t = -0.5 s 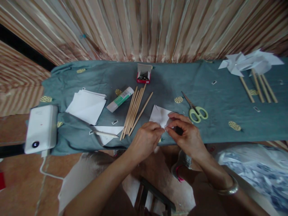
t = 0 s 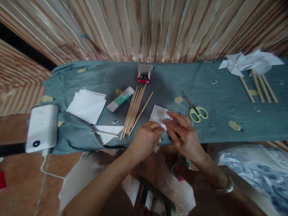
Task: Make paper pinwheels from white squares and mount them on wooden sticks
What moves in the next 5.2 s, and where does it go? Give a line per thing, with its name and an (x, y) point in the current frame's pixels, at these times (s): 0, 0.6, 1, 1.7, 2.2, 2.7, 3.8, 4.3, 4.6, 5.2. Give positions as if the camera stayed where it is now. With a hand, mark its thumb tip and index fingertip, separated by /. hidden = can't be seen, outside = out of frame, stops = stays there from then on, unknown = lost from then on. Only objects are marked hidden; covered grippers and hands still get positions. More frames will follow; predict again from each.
white paper pinwheel sheet: (162, 121) (163, 120) (161, 120) (161, 121) (167, 127) (165, 125) stops
left hand: (162, 134)/(165, 133) (162, 134)/(164, 133) (152, 126)/(157, 125) (162, 135)/(162, 134) (164, 141)/(164, 141) (166, 143)/(169, 139) (166, 142)/(167, 141) stops
right hand: (170, 128)/(162, 123) (175, 127)/(166, 115) (181, 126)/(174, 116) (176, 135)/(168, 125) (177, 139)/(175, 137) (172, 132)/(171, 133) (170, 130)/(169, 131) (170, 130)/(169, 131) (170, 130)/(168, 129) (170, 134)/(163, 129)

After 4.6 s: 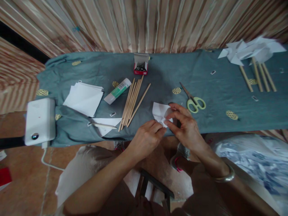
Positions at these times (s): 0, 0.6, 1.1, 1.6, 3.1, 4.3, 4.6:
left hand: (163, 132)/(164, 132) (163, 133)/(163, 133) (163, 132)/(164, 132) (155, 123)/(158, 122) (162, 133)/(162, 133) stops
right hand: (167, 121)/(165, 120) (167, 124)/(160, 120) (168, 126)/(159, 120) (182, 117)/(174, 107) (171, 126)/(167, 126) (168, 122)/(166, 123) (167, 122)/(165, 124)

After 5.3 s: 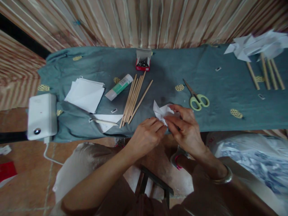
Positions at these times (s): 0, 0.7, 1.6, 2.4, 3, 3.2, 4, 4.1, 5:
white paper pinwheel sheet: (162, 115) (163, 114) (167, 114) (167, 116) stops
left hand: (164, 132)/(165, 129) (165, 131)/(165, 130) (158, 120)/(160, 118) (165, 129)/(164, 128) (164, 130)/(163, 129) (163, 130)/(163, 129) (164, 130)/(163, 130) (164, 130)/(163, 131) (168, 134)/(169, 132)
right hand: (169, 121)/(163, 120) (167, 125)/(159, 118) (181, 114)/(182, 104) (183, 121)/(181, 118) (183, 129)/(179, 123) (182, 131)/(177, 124) (182, 128)/(179, 125) (181, 129)/(179, 127) (173, 122)/(172, 123)

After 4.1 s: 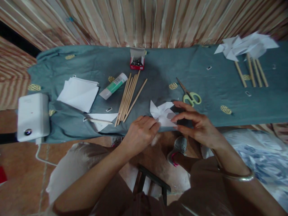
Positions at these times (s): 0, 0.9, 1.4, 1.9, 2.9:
left hand: (158, 128)/(158, 128) (162, 131)/(163, 129) stops
right hand: (174, 126)/(172, 124) (167, 119)/(166, 120) (167, 119)/(167, 120) (167, 120)/(167, 120) (173, 123)/(165, 122)

